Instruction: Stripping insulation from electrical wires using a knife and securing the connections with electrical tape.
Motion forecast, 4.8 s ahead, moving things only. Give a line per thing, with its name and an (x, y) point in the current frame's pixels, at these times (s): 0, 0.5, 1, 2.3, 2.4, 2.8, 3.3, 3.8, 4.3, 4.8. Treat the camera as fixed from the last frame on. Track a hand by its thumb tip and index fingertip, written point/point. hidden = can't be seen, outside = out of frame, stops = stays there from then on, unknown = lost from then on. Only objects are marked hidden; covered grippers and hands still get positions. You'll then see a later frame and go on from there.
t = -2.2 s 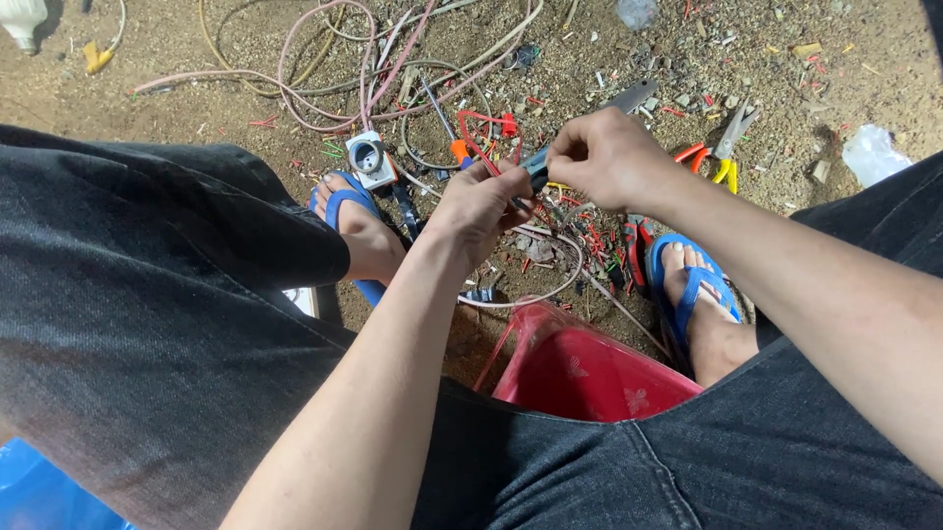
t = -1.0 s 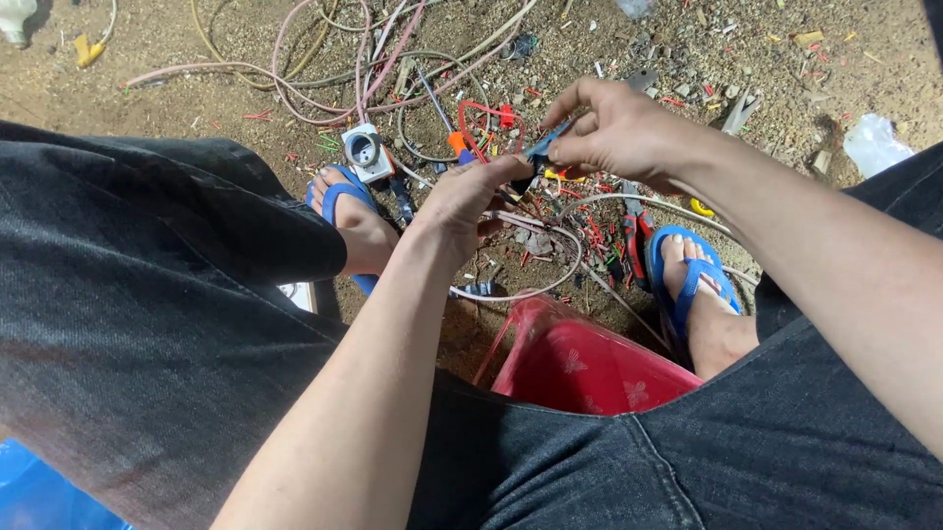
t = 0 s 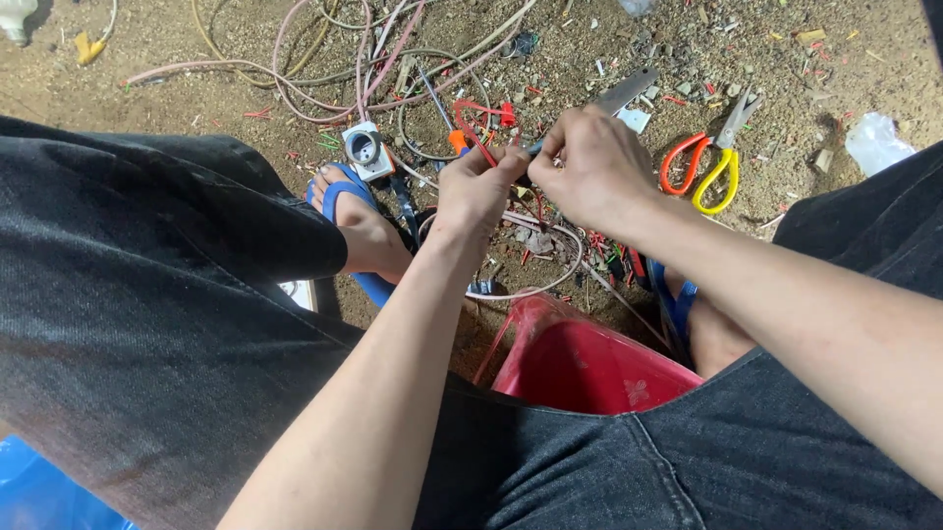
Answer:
thin red wire: (471, 135) (457, 132) (469, 131) (490, 124) (487, 124) (472, 134) (454, 149) (483, 128) (497, 128) (494, 135)
black electrical tape piece: (528, 159) (514, 156) (523, 157) (539, 141) (540, 141) (541, 146) (520, 160) (527, 167) (530, 181) (537, 179)
left hand: (530, 156)/(526, 153) (505, 144)/(507, 143) (524, 151)/(522, 150) (525, 161)/(522, 130) (526, 162)/(525, 137) (528, 158)/(516, 148) (515, 160)/(500, 160) (525, 162)/(518, 142) (517, 181)/(518, 157) (515, 169)/(512, 176)
right hand: (552, 157)/(547, 158) (552, 130)/(549, 111) (535, 150)/(538, 142) (546, 148)/(563, 108) (548, 147)/(567, 111) (547, 150)/(566, 118) (529, 164)/(529, 153) (544, 165)/(539, 167) (537, 178)/(536, 192) (542, 172)/(545, 177)

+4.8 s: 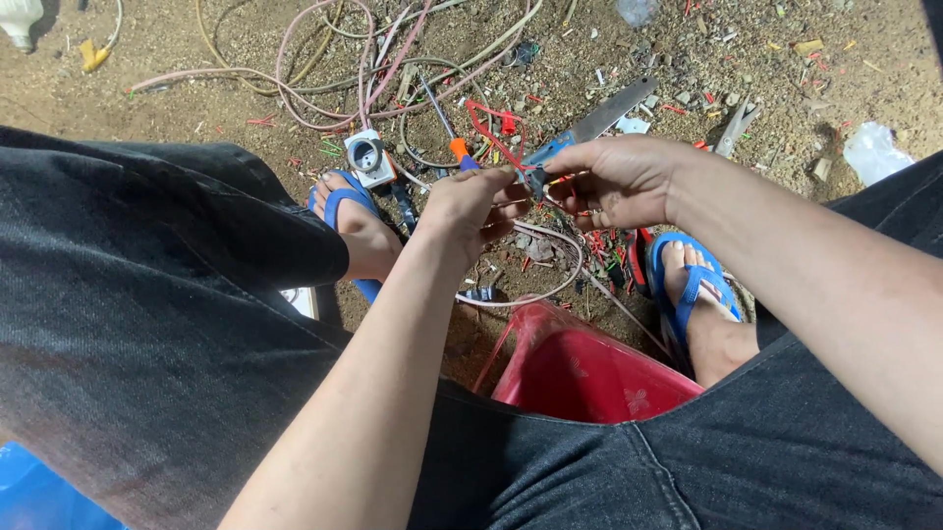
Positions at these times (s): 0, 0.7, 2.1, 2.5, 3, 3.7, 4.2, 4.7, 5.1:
thin red wire: (492, 138) (492, 136) (460, 136) (456, 137) (469, 117) (506, 172) (493, 126) (481, 134) (482, 135)
left hand: (513, 171)/(510, 178) (517, 174)/(516, 184) (517, 179)/(516, 188) (512, 176)/(510, 182) (509, 165)/(507, 152) (517, 182)/(519, 170) (523, 182)/(519, 178) (513, 175)/(511, 165) (524, 181)/(524, 175)
right hand: (539, 175)/(543, 180) (531, 171)/(535, 182) (535, 196)/(527, 189) (516, 194)/(524, 189) (527, 184)/(535, 188) (540, 190)/(536, 189) (532, 194)/(539, 200) (538, 194)/(547, 202) (542, 190)/(540, 200)

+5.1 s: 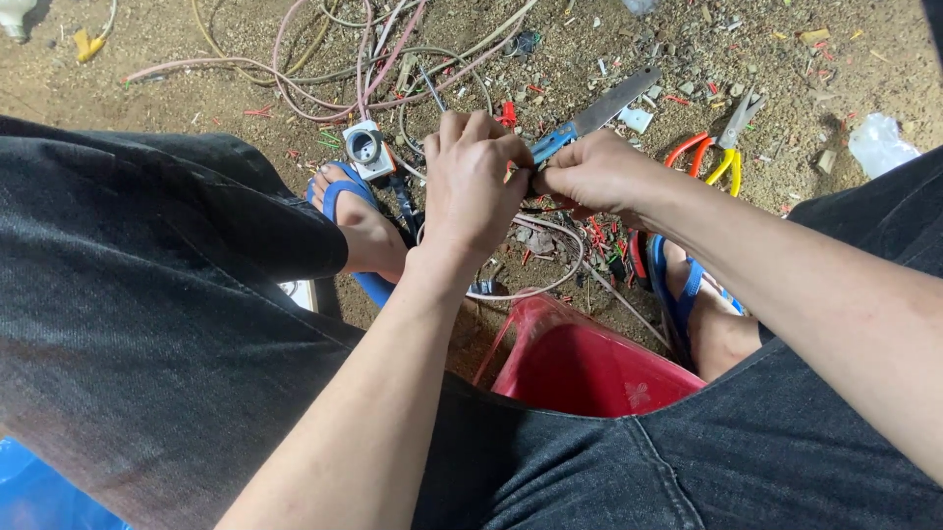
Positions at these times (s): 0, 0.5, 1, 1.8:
thin red wire: (483, 129) (484, 131) (483, 129) (514, 128)
off-white sheathed cable: hidden (578, 251) (580, 253) (600, 261)
left hand: (525, 176)/(525, 170) (519, 169)/(507, 171) (517, 166)/(509, 172) (520, 161)/(509, 191)
right hand: (543, 185)/(541, 196) (533, 190)/(539, 197) (528, 193)/(534, 202) (519, 213)/(531, 215)

